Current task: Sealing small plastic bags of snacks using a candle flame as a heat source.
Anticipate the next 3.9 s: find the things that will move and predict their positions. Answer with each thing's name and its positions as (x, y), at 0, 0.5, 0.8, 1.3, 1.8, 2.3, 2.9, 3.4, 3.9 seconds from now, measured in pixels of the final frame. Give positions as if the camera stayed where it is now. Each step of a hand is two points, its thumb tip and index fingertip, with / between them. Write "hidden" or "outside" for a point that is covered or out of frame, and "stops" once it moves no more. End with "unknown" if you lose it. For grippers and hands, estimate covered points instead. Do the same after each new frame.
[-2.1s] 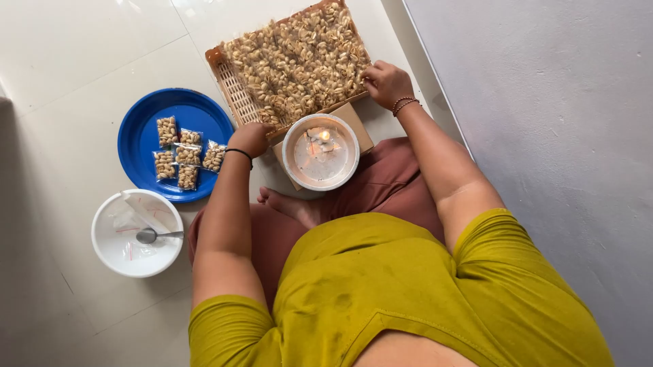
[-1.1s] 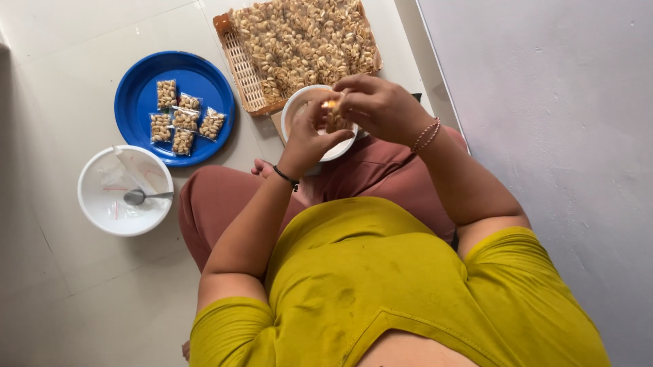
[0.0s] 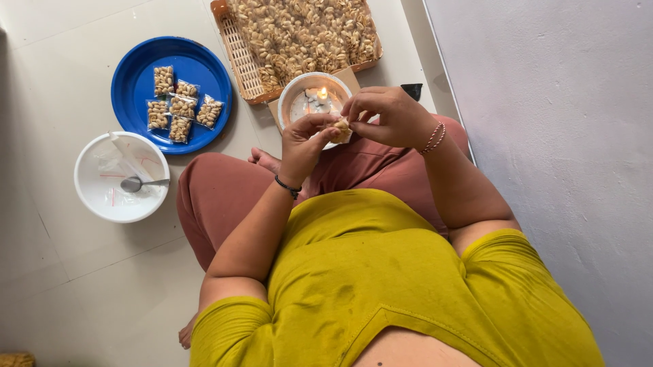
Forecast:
left hand: (342, 132)/(336, 116) (334, 127)/(333, 125) (315, 121)/(318, 122) (329, 122)/(326, 121) (327, 119)/(323, 118) (326, 118)/(321, 118) (331, 120)/(324, 119) stops
right hand: (351, 124)/(351, 125) (353, 125)/(357, 125) (346, 120)/(348, 116) (342, 122)/(345, 103) (341, 120)/(342, 113) (343, 117)/(344, 113) (344, 119)/(344, 114) (349, 114)/(348, 118) (341, 122)/(340, 115)

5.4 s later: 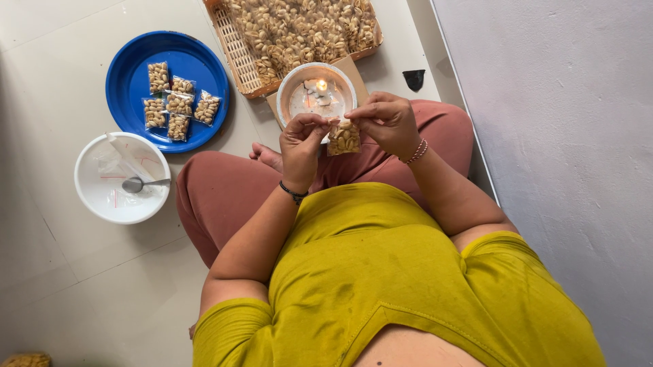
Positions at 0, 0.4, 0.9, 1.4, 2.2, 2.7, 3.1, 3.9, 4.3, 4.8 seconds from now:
small clear bag of peanuts: (343, 138) (343, 139) (345, 141) (336, 130) (340, 129) (340, 131) (328, 114) (320, 95) (321, 94) (329, 93)
left hand: (327, 122)/(323, 122) (325, 124)/(321, 127) (324, 125)/(321, 126) (330, 120)/(316, 123) (336, 118)/(336, 118) (326, 125)/(324, 125) (312, 103)/(310, 104) (305, 85)/(305, 86) (308, 84)/(308, 85) (315, 83)/(316, 82)
right hand: (352, 121)/(350, 116) (357, 120)/(348, 124) (359, 121)/(346, 125) (364, 109)/(347, 105) (344, 121)/(344, 113) (347, 113)/(347, 115) (336, 97)/(339, 95) (330, 80)/(329, 79) (331, 79)/(331, 80) (342, 78)/(339, 80)

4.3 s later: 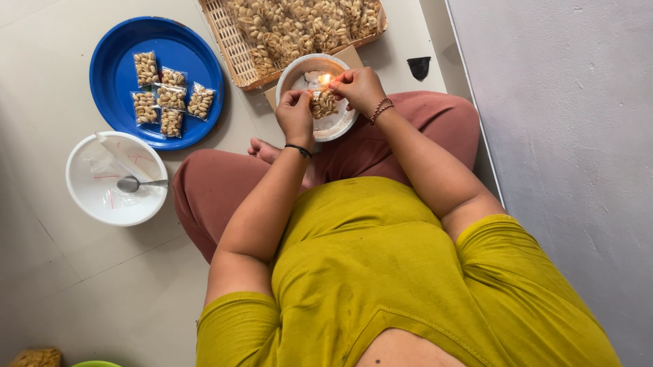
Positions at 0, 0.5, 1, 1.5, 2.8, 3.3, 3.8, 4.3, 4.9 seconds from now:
small clear bag of peanuts: (322, 103) (331, 100) (337, 97) (340, 95) (314, 114) (339, 151) (341, 157) (345, 131) (338, 126)
left hand: (308, 92)/(308, 94) (315, 90)/(316, 89) (322, 87)/(323, 85) (326, 86)/(326, 85) (302, 99)/(302, 98) (332, 136)/(328, 127) (334, 136)/(333, 132) (340, 130)/(332, 112) (335, 119)/(322, 98)
right hand: (333, 86)/(332, 87) (344, 85)/(341, 87) (350, 82)/(349, 83) (354, 82)/(352, 84) (329, 97)/(330, 98) (338, 132)/(338, 132) (345, 134)/(345, 132) (341, 139)/(346, 117) (345, 134)/(345, 108)

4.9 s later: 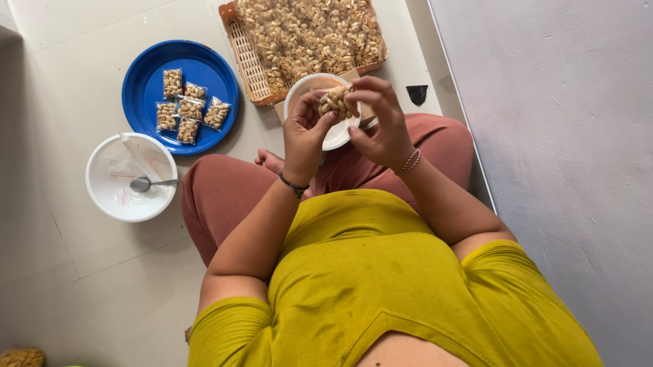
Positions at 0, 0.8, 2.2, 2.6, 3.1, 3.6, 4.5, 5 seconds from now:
small clear bag of peanuts: (337, 103) (317, 130) hidden (197, 138) stops
small clear bag of peanuts: hidden hidden (364, 30) (329, 108) (336, 135) (344, 140) stops
left hand: (337, 111)/(325, 93) (319, 130)/(314, 120) (209, 95)/(192, 83) (347, 127)/(337, 88) (352, 150)/(346, 113) (340, 140)/(334, 117) (339, 127)/(336, 127) (342, 125)/(336, 125)
right hand: (344, 123)/(345, 97) (337, 138)/(336, 113) (373, 32)/(376, 30) (345, 111)/(344, 109) (352, 128)/(356, 125) (357, 131)/(362, 134) (359, 127)/(360, 133) (351, 129)/(354, 123)

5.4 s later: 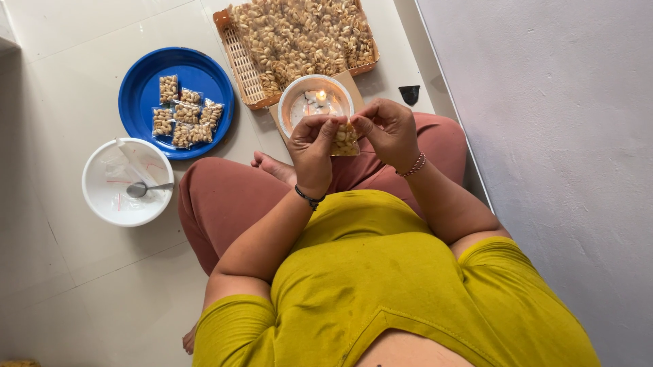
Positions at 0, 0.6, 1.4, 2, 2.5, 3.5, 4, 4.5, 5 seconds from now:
small clear bag of peanuts: (345, 140) (348, 144) (347, 147) (345, 129) (346, 124) (344, 132) (333, 113) (337, 118) (341, 105)
left hand: (333, 119)/(333, 120) (343, 125)/(342, 122) (339, 126)/(340, 123) (330, 105)/(333, 97) (329, 100)/(330, 89) (343, 112)/(329, 118) (330, 101)/(318, 89) (338, 100)/(340, 97) (315, 101)/(317, 95)
right hand: (351, 118)/(352, 119) (353, 121)/(353, 122) (352, 125)/(355, 120) (349, 102)/(348, 95) (352, 95)/(350, 90) (358, 105)/(344, 113) (362, 99)/(345, 81) (344, 98)/(342, 99) (356, 89)/(355, 89)

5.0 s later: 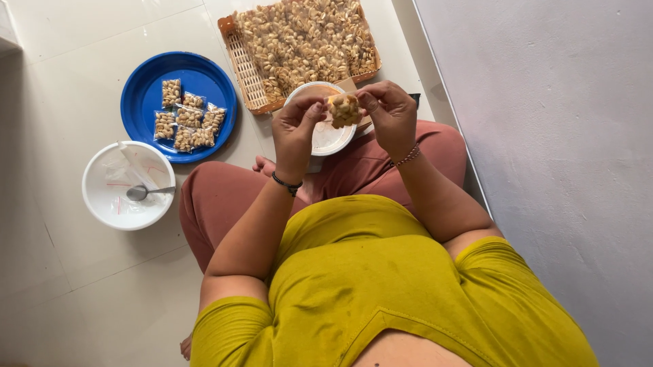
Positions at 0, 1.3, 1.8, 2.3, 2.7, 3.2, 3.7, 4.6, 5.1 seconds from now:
small clear bag of peanuts: (345, 109) (322, 123) (320, 117) (325, 116) (330, 116) (337, 114) (340, 113) (324, 118) (316, 125)
left hand: (319, 104)/(322, 98) (307, 110)/(310, 110) (304, 104)/(307, 107) (309, 102)/(312, 105) (315, 102)/(317, 106) (324, 99)/(324, 103) (328, 100)/(327, 103) (310, 104)/(311, 107) (301, 113)/(304, 113)
right hand: (360, 94)/(358, 94) (331, 104)/(329, 106) (329, 100)/(329, 103) (332, 97)/(333, 102) (339, 97)/(338, 102) (347, 95)/(346, 99) (351, 95)/(349, 99) (334, 99)/(332, 102) (326, 108)/(325, 111)

